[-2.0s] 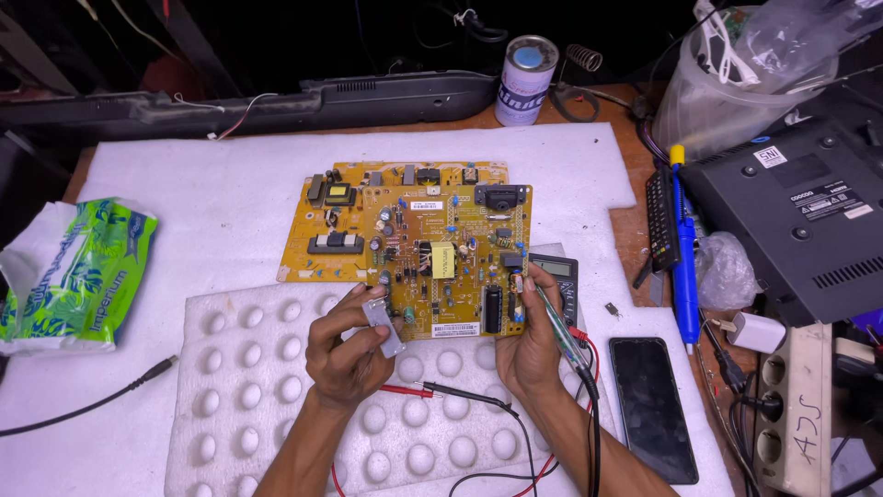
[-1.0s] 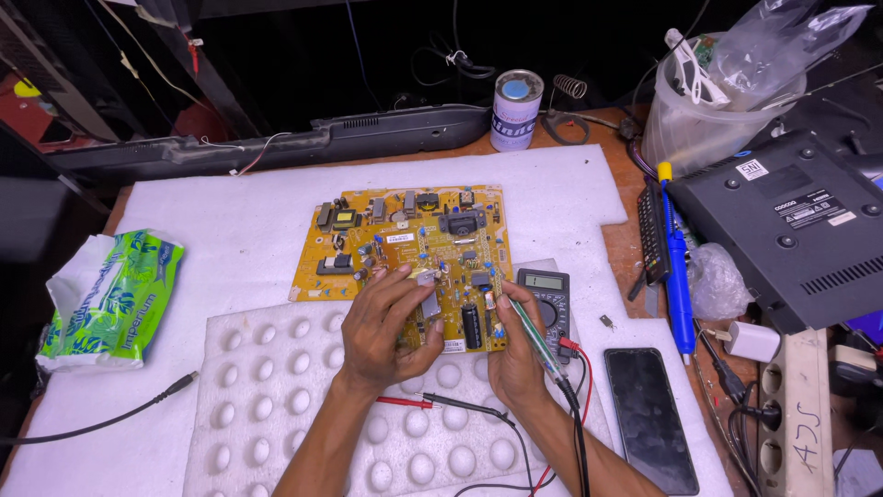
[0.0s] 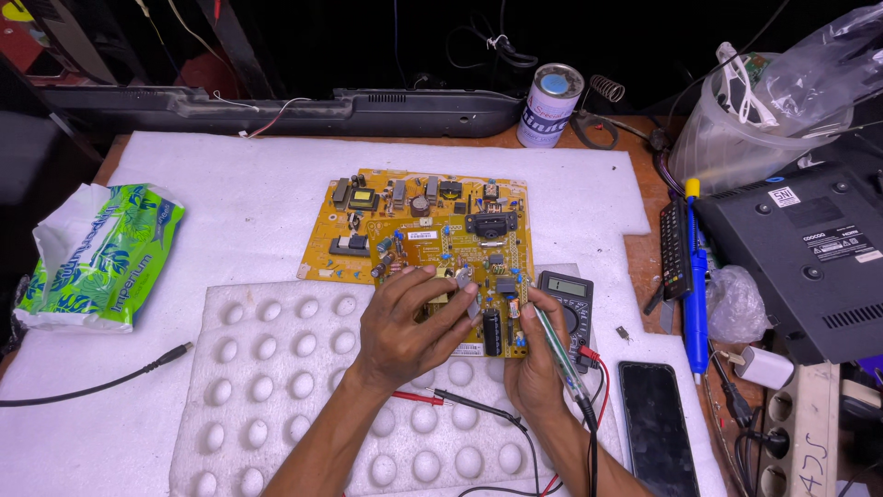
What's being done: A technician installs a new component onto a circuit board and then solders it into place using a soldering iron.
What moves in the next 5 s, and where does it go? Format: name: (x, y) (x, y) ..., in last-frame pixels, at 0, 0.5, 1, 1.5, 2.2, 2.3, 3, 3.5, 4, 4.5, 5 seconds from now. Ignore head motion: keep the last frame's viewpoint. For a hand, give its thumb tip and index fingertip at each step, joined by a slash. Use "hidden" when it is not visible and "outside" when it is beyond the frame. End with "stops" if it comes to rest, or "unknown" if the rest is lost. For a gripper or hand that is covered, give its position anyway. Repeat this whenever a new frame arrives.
yellow circuit board with large black capacitor: (453, 286) (459, 286) (459, 288) (454, 289) (449, 290) (449, 291) (451, 294) (449, 309) (443, 303) (436, 289) (442, 300)
component with silver heatsink: (468, 295) (471, 294) (469, 296) (464, 293) (462, 300) (464, 301) (461, 299) (453, 312) (437, 301) (396, 293) (398, 310)
green and yellow soldering iron: (548, 335) (547, 335) (546, 337) (543, 337) (542, 338) (542, 338) (543, 335) (536, 321) (541, 308) (532, 341) (539, 333)
left hand: (471, 311)/(474, 292) (473, 319)/(455, 277) (473, 314)/(464, 279) (465, 308)/(462, 272) (467, 316)/(458, 283) (470, 318)/(458, 285) (463, 318)/(458, 282) (460, 341)/(435, 284) (435, 305)/(380, 275) (391, 253)/(381, 243) (410, 277)/(396, 280)
right hand: (528, 309)/(527, 296) (526, 307)/(525, 294) (524, 309)/(524, 295) (519, 310)/(516, 293) (519, 310)/(516, 294) (518, 311)/(516, 294) (518, 308)/(517, 291) (519, 316)/(515, 297) (544, 334)/(534, 292) (492, 339)/(507, 294) (508, 315)/(511, 287)

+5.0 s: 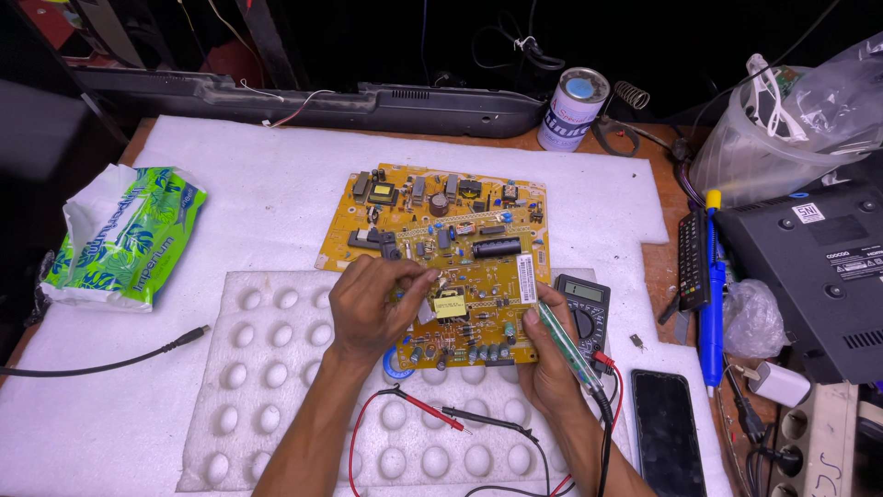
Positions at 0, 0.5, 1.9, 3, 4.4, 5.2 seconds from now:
yellow circuit board with large black capacitor: (462, 297) (475, 283) stops
component with silver heatsink: (422, 304) (444, 293) (444, 242) (453, 241) (453, 247) (446, 255)
left hand: (435, 271)/(421, 274) (424, 295)/(443, 282) (438, 257)/(434, 231) (436, 253)/(444, 240) (431, 250)/(443, 241) (428, 259)/(432, 247)
right hand: (528, 315)/(531, 288) (546, 302)/(549, 280) (546, 299)/(548, 280) (543, 303)/(545, 282) (541, 307)/(543, 284) (528, 322)/(539, 293)

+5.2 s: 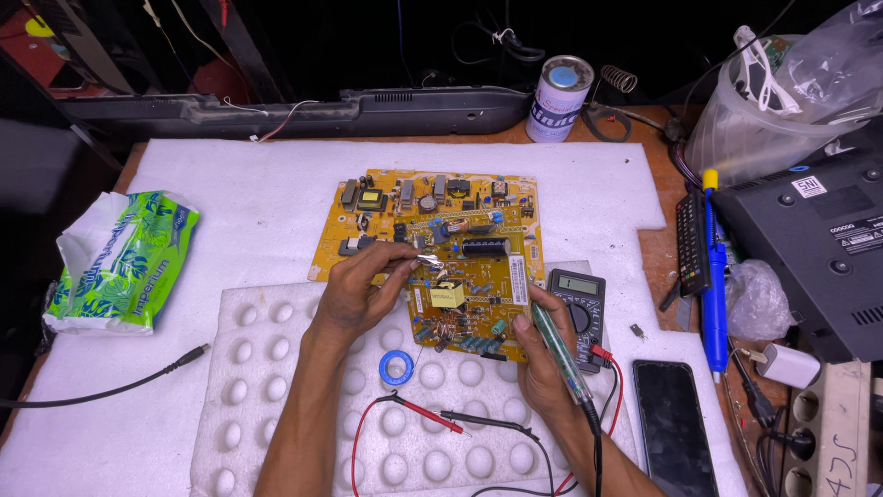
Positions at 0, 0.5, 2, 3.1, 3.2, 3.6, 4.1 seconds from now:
component with silver heatsink: (429, 260) (427, 252) (424, 252) (447, 261) stops
left hand: (411, 265)/(414, 252) (411, 262)/(414, 249) (406, 264)/(413, 250) (416, 275)/(435, 258) stops

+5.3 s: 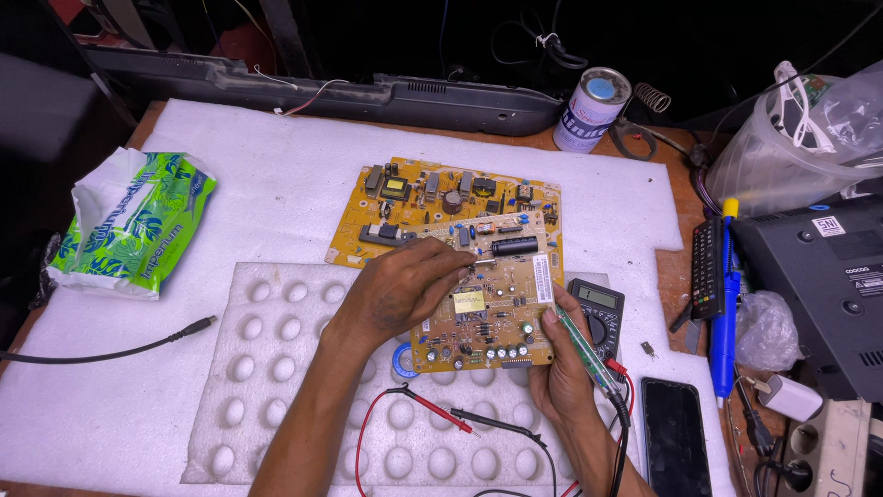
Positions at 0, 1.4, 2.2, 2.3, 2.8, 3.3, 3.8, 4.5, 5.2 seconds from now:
yellow circuit board with large black capacitor: (481, 293) (476, 293) (476, 292) (474, 292) (478, 295) (470, 302) (479, 298) (467, 308) (498, 280)
component with silver heatsink: (481, 262) (480, 265) (474, 267) (474, 267) (477, 270) (474, 275) (479, 271) (459, 272) hidden
left hand: (464, 274)/(474, 257) (453, 274)/(474, 259) (453, 278)/(464, 262) (451, 276)/(463, 260) (467, 281)/(467, 270) (474, 278)/(474, 271) (477, 278)/(470, 267) (460, 271)/(451, 257) (455, 248)/(463, 228)
right hand: (546, 314)/(549, 288) (545, 316)/(549, 290) (537, 322)/(543, 292) (536, 321)/(541, 292) (542, 323)/(546, 292) (538, 325)/(542, 297) (546, 323)/(549, 294) (534, 326)/(539, 294) (557, 319)/(571, 285)

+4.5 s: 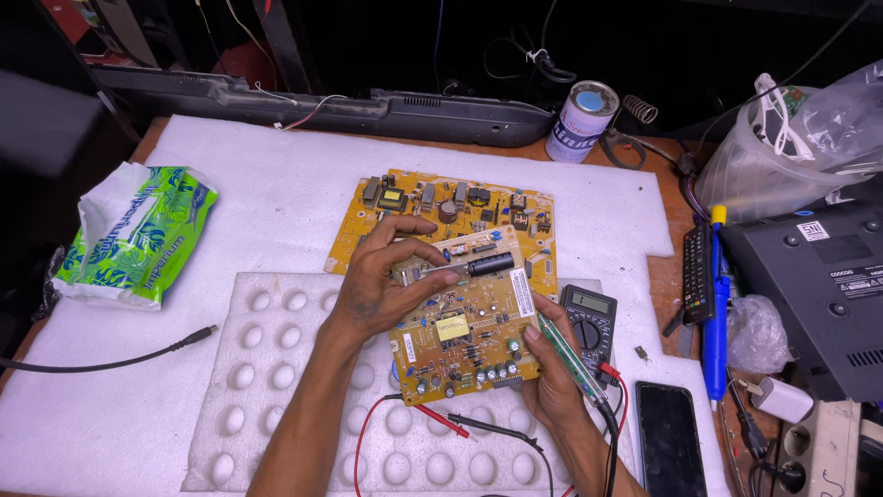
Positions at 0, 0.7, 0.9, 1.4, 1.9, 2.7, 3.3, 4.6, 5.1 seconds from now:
yellow circuit board with large black capacitor: (462, 313) (492, 286) (474, 291) (462, 292) (465, 292) (474, 295) (474, 295) (481, 304) (478, 309)
green and yellow soldering iron: (561, 347) (577, 345) (571, 345) (680, 350) (823, 266) (691, 161) (668, 170) (685, 259) (658, 256)
coiled metal soldering iron stand: (629, 133) (629, 133) (629, 133) (629, 133) (629, 133) (629, 133) (629, 133) (630, 224) (630, 220)
left hand: (453, 277)/(445, 263) (449, 255)/(457, 236) (440, 251)/(450, 239) (422, 241)/(426, 245) (426, 240)/(431, 244) (444, 246)/(457, 236) (445, 245)/(455, 237) (450, 252)/(455, 252) (455, 258)/(460, 260)
right hand: (528, 331)/(532, 299) (550, 323)/(563, 290) (549, 326)/(560, 292) (659, 345)/(664, 303) (807, 269)/(839, 219) (699, 180)/(701, 149) (662, 177)/(666, 166) (690, 287)/(692, 251) (643, 255)/(677, 216)

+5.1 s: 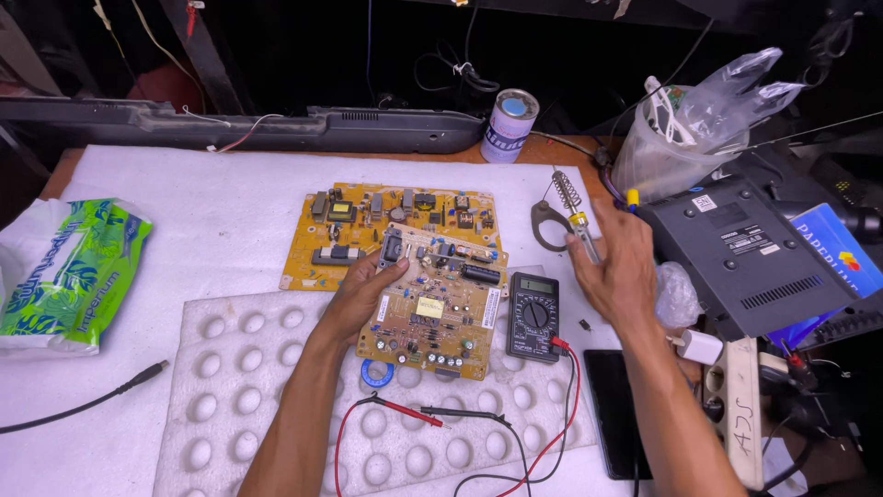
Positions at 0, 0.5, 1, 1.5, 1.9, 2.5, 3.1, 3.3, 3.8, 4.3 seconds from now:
component with silver heatsink: hidden (445, 260) (451, 260) (454, 257) (459, 264) (474, 257) (455, 272) (447, 273) (450, 271) (443, 276)
right hand: (573, 237)/(595, 201) (459, 273)/(455, 258) (468, 266)/(461, 260) (474, 264)/(471, 260) (475, 273)/(474, 270) (491, 267)/(490, 263) (471, 281)/(467, 269) (463, 283)/(457, 272) (466, 279)/(461, 269) (464, 285)/(455, 273)

